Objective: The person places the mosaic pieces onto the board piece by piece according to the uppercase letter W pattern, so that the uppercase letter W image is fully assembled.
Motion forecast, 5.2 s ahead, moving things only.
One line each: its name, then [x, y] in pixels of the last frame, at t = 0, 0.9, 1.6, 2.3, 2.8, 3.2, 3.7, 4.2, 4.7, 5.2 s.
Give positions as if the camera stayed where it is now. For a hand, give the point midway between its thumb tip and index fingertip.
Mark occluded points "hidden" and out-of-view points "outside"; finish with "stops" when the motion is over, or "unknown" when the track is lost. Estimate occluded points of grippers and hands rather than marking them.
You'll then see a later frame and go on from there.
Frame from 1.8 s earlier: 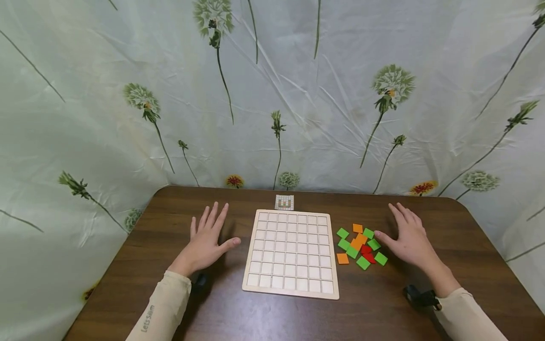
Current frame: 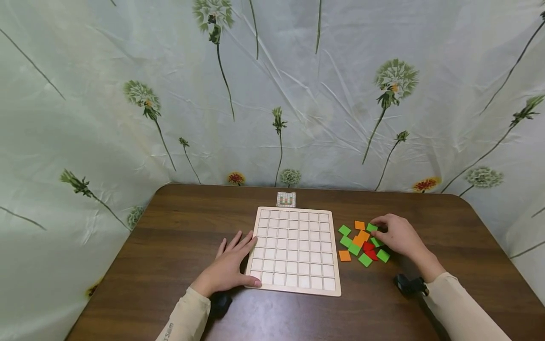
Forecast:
green square tile: [372, 228] [363, 224] [340, 228] [323, 231] [316, 235] stops
right hand: [371, 231] [362, 226] [338, 231] [321, 234] [315, 237] [313, 237] [312, 237] [317, 234] [341, 226] [358, 221]

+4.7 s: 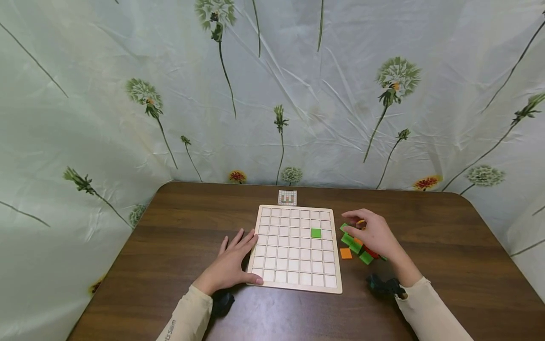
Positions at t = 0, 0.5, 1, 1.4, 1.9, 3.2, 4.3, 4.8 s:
orange square tile: [361, 224] [361, 224] [361, 223] [361, 222] [362, 220] [356, 218] [331, 235] [323, 242]
right hand: [342, 224] [360, 219] [358, 222] [355, 223] [360, 222] [358, 222] [330, 238] [321, 244]

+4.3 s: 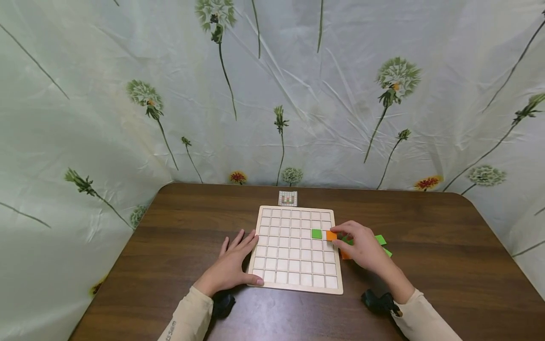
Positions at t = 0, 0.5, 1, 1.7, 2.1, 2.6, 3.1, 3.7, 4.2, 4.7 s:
orange square tile: [331, 236] [324, 243] [320, 244] stops
right hand: [330, 239] [321, 245] [319, 245] [317, 246] [318, 245] [337, 242] [360, 244] [378, 241] stops

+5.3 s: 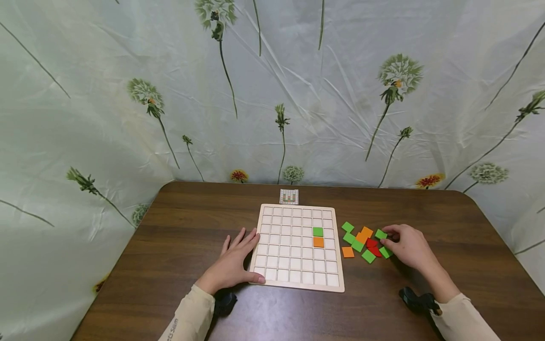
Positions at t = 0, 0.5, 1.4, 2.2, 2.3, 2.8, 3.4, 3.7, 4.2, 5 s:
green square tile: [381, 235] [379, 231] [358, 236] [338, 244] [335, 245] [328, 249] [322, 253] stops
right hand: [381, 239] [379, 237] [357, 240] [336, 247] [334, 248] [326, 253] [321, 256] [320, 256] [319, 255] [336, 253]

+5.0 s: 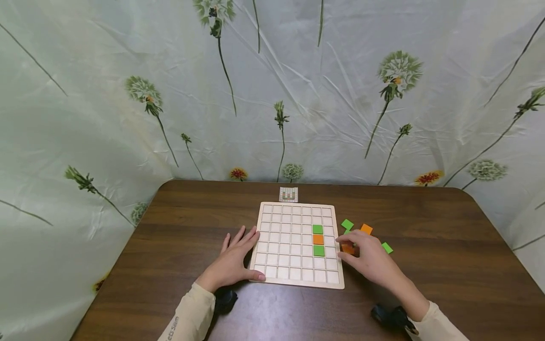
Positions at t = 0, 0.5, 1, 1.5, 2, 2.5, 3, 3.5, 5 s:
red quarter-circle tile: [371, 240] [371, 240] [371, 240] [371, 240] [371, 238] [370, 237] [370, 239] [368, 240] [356, 239]
right hand: [336, 250] [358, 246] [370, 241] [372, 242] [369, 242] [368, 242] [367, 243] [365, 244] [354, 243]

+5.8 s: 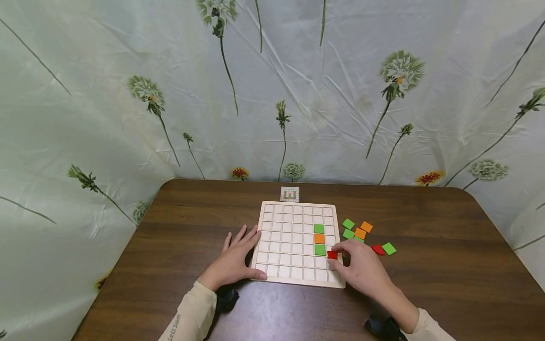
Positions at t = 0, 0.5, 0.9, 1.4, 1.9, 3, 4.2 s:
red quarter-circle tile: [332, 255] [326, 260] [324, 261] [322, 261] stops
right hand: [329, 258] [323, 266] [320, 267] [320, 266] [319, 265] [345, 247] [388, 249]

